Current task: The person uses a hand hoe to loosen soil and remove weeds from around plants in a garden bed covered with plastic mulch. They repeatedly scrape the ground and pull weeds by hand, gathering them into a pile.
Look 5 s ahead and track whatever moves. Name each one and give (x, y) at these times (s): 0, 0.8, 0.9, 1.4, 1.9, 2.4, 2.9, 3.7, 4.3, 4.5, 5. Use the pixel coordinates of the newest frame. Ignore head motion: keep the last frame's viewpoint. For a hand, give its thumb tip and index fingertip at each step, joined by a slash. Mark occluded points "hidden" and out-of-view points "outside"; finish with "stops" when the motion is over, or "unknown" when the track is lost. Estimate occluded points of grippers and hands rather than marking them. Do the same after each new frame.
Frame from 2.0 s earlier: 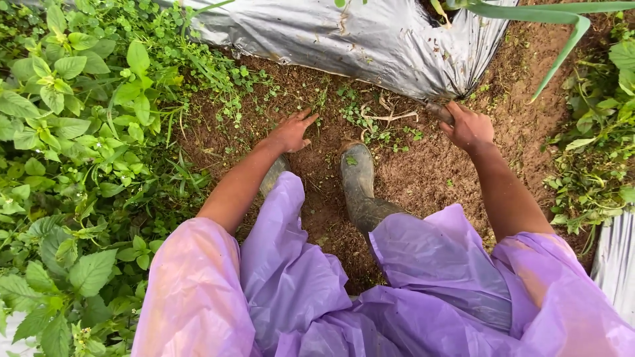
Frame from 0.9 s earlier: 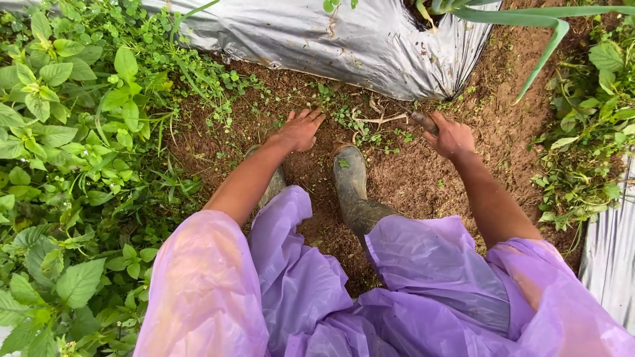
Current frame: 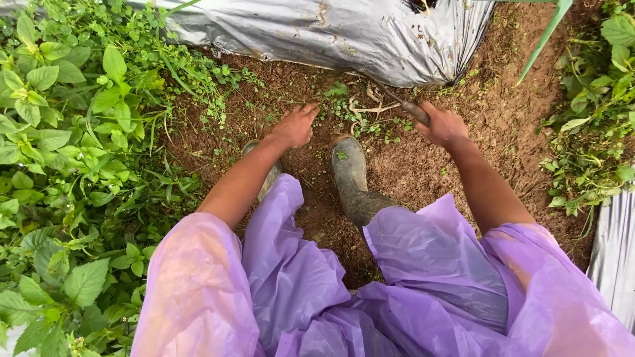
curved sickle-like hand hoe with wooden handle: (387, 91) (387, 94) (380, 89) (391, 91) (387, 88) (382, 91) (371, 93) (384, 95) (375, 81) (358, 71) (288, 61)
left hand: (309, 131)/(318, 111) (301, 124)/(310, 106) (300, 121)/(309, 104) (300, 105)/(318, 87) (303, 104)/(317, 80) (302, 117)/(317, 92) (293, 112)/(306, 92) (294, 107)/(303, 97) (303, 130)/(320, 115) (272, 111)/(283, 89) (237, 101)/(238, 76)
right hand: (413, 125)/(422, 114) (407, 124)/(415, 114) (401, 116)/(409, 108) (418, 126)/(427, 119) (412, 123)/(422, 112) (408, 124)/(416, 113) (397, 124)/(404, 114) (407, 129)/(416, 116) (401, 123)/(409, 110) (383, 112)/(389, 97) (321, 101)/(325, 79)

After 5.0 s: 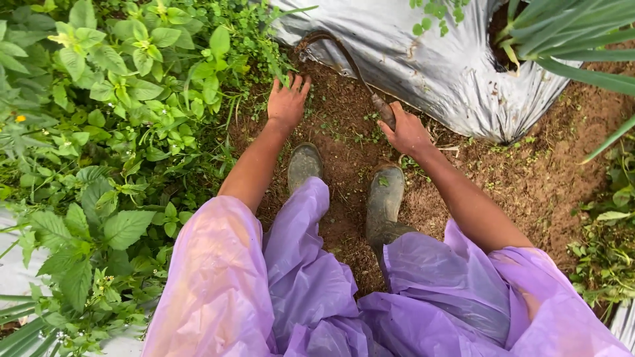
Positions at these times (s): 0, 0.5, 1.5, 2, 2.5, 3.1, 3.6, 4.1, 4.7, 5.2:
curved sickle-like hand hoe with wooden handle: (361, 78) (344, 86) (345, 83) (356, 81) (349, 81) (335, 77) (322, 56) (321, 74) (329, 83) (325, 85)
left hand: (301, 101)/(308, 79) (285, 105)/(295, 86) (276, 109)/(278, 105) (306, 95)/(292, 96) (280, 89)/(281, 54) (271, 85)/(263, 55) (272, 87)/(260, 55) (269, 85)/(258, 62) (273, 91)/(264, 76) (270, 94)/(261, 79)
right hand: (381, 122)/(390, 104) (364, 130)/(372, 114) (362, 128)/(372, 115) (375, 131)/(386, 114) (370, 130)/(378, 121) (356, 123)/(359, 116) (343, 108)/(350, 95) (342, 114)/(349, 102) (353, 131)/(360, 116) (348, 127)/(352, 111)

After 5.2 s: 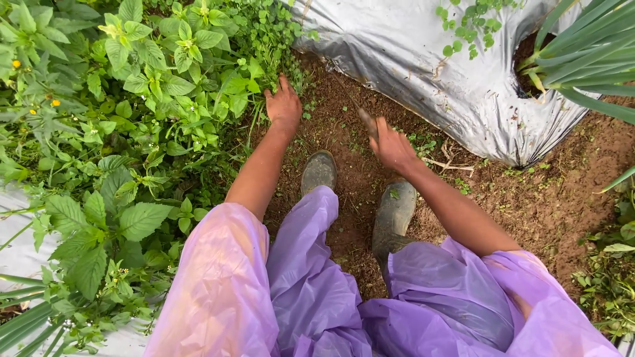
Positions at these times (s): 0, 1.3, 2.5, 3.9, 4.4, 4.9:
curved sickle-like hand hoe with wooden handle: (349, 94) (356, 97) (362, 84) (354, 108) (358, 95) (357, 83)
left hand: (292, 99)/(285, 83) (309, 85)/(303, 58) (294, 95)/(293, 89) (292, 107)/(285, 109) (306, 106)/(288, 111) (310, 99)/(290, 110)
right hand: (368, 137)/(373, 122) (369, 143)/(375, 134) (369, 131)/(375, 127) (368, 153)/(380, 139) (374, 140)/(380, 127) (377, 131)/(383, 116)

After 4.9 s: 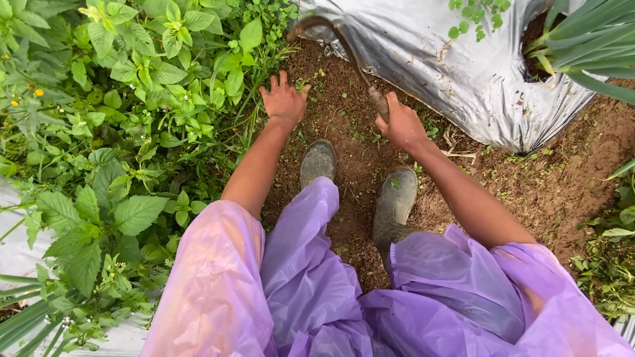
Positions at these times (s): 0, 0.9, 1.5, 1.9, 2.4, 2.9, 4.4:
curved sickle-like hand hoe with wooden handle: (358, 69) (360, 93) (371, 88) (366, 96) (365, 91) (370, 86) (380, 67)
left hand: (310, 87)/(289, 99) (297, 95)/(291, 97) (297, 100)/(290, 101) (297, 104)/(289, 105) (295, 109)/(289, 107) (303, 109)/(299, 94) (269, 64)/(282, 26)
right hand: (379, 119)/(385, 104) (381, 144)/(389, 123) (394, 137)/(400, 122) (389, 146)/(393, 134) (384, 139)/(388, 125) (391, 132)/(397, 115) (382, 124)/(390, 116)

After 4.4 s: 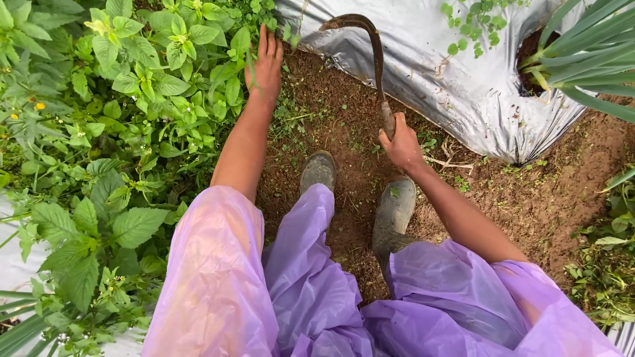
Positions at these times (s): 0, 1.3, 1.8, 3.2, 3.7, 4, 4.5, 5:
curved sickle-like hand hoe with wooden handle: (379, 79) (364, 83) (334, 79) (336, 76) (335, 93) (341, 75) (341, 67) (336, 80)
left hand: (268, 74)/(282, 37) (276, 69)/(265, 45) (284, 84)/(274, 60) (273, 88)/(273, 66) stops
right hand: (381, 135)/(388, 127) (377, 139)/(381, 131) (348, 130)/(355, 121) (345, 124)/(352, 113) (353, 139)/(356, 130) (349, 126)/(354, 117) (347, 122)/(353, 112) (350, 133)/(354, 121)

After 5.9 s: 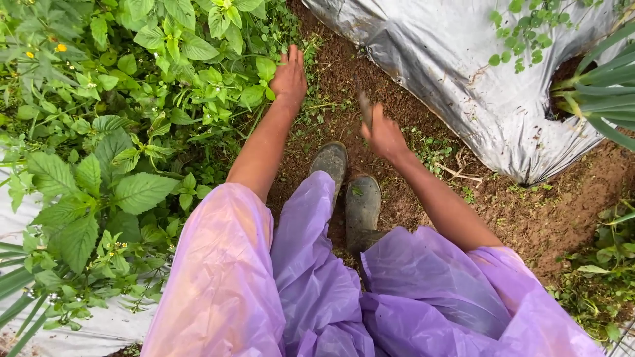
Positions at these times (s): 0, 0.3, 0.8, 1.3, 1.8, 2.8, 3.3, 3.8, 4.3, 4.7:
curved sickle-like hand hoe with wooden handle: (357, 74) (358, 77) (364, 88) (376, 66) (384, 50) (366, 96) (374, 68) (373, 64) (369, 103) (370, 48)
left hand: (296, 73)/(299, 49) (274, 93)/(297, 72) (269, 100)/(297, 77) (269, 83)/(288, 71) (302, 85)/(299, 60) (304, 95)/(301, 68) (312, 108)/(307, 64) (311, 109)/(308, 65) (310, 111)/(306, 74) (307, 110)/(307, 72)
right hand: (358, 122)/(367, 117) (366, 131)/(370, 124) (365, 142)/(369, 141) (374, 118)/(378, 112) (372, 102)/(382, 96) (373, 149)/(376, 144) (372, 122)/(378, 113) (376, 121)/(380, 112) (381, 155)/(387, 146) (362, 107)/(368, 98)

